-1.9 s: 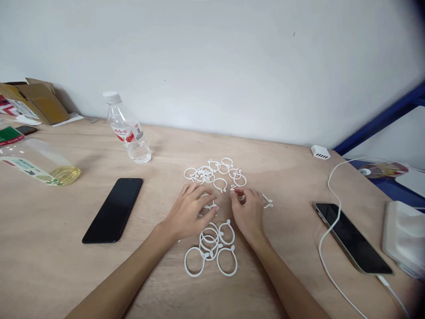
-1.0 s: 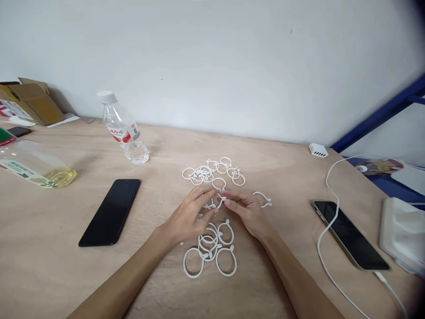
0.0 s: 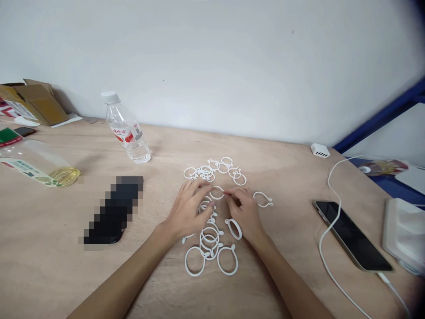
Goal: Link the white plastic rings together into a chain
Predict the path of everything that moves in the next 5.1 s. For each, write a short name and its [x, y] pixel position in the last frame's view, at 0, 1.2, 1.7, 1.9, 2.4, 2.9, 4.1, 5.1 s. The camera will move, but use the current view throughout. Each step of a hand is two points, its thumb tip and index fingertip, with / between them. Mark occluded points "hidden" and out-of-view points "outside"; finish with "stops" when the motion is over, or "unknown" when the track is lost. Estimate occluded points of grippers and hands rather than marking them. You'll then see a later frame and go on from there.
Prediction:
white plastic ring: [261, 199] [261, 199] [238, 201] [215, 204] [210, 205] [219, 206] hidden hidden
white plastic ring: [240, 179] [240, 179] [240, 179] [240, 179] [240, 179] [240, 179] [208, 202] hidden
white plastic ring: [234, 173] [234, 173] [234, 173] [234, 173] [234, 173] [234, 173] [234, 173] [206, 193]
left hand: [210, 202]/[218, 189] [215, 206]/[219, 193] [218, 207]/[220, 191] [223, 216]/[220, 191] [217, 216]/[216, 202] [217, 226]/[215, 197] [213, 211]/[215, 198] [201, 191]/[200, 205]
right hand: [229, 195]/[221, 194] [258, 193]/[256, 180] [245, 204]/[240, 198] [226, 205]/[220, 201] [216, 205]/[213, 205] [240, 187]/[240, 181] [216, 199]/[211, 198] [217, 199]/[217, 186]

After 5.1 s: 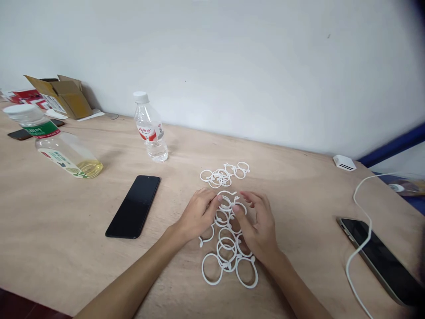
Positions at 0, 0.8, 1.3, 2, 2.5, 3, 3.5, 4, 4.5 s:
white plastic ring: [240, 174] [240, 174] [240, 174] [242, 174] [221, 198] [223, 202] [224, 198] hidden hidden
white plastic ring: [243, 167] [243, 167] [243, 167] [243, 167] [243, 167] [243, 167] [244, 166] [224, 192] [223, 199]
left hand: [222, 196]/[219, 210] [238, 217]/[236, 204] [237, 217]/[236, 209] [229, 206]/[226, 193] [224, 201]/[226, 192] [229, 213]/[233, 212] [230, 224]/[234, 210] [228, 206]/[223, 176] [230, 209]/[228, 195]
right hand: [237, 206]/[238, 192] [238, 206]/[233, 200] [237, 206]/[230, 203] [241, 178]/[240, 180] [227, 209]/[221, 205] [230, 204]/[228, 207] [246, 170]/[248, 168] [236, 198]/[232, 194] [235, 206]/[231, 205]

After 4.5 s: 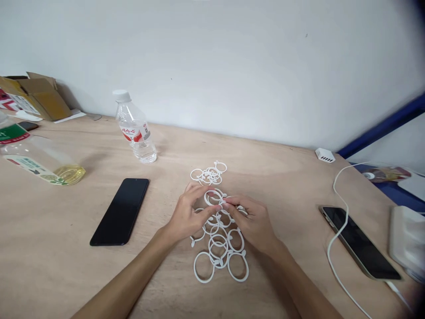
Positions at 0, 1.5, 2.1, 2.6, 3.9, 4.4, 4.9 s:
white plastic ring: [221, 167] [216, 194] [218, 202] [219, 201] hidden hidden hidden
white plastic ring: hidden hidden hidden hidden [209, 176] [208, 177] [218, 191]
left hand: [220, 206]/[218, 193] [213, 201]/[207, 216] [221, 208]/[225, 200] [219, 209]/[227, 195] [213, 210]/[218, 199] [198, 190]/[201, 183] [215, 202]/[215, 186]
right hand: [225, 203]/[221, 203] [227, 204]/[221, 189] [226, 201]/[223, 204] [225, 202]/[223, 200] [209, 174]/[210, 173] [212, 174]/[211, 177] [214, 189]/[214, 189]

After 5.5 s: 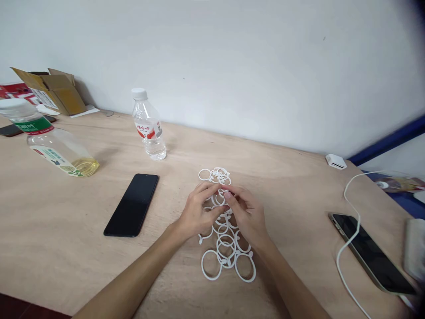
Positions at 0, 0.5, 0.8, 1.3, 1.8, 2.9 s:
white plastic ring: [205, 175] [205, 175] [205, 175] [205, 174] [206, 184] [219, 197]
left hand: [226, 204]/[228, 186] [225, 203]/[229, 195] [207, 182]/[212, 178] [203, 186]/[206, 177] [204, 188]/[205, 189] [225, 205]/[226, 190]
right hand: [227, 193]/[221, 185] [227, 196]/[223, 198] [235, 194]/[231, 193] [238, 190]/[233, 201] [237, 191]/[232, 201] [230, 197]/[226, 195]

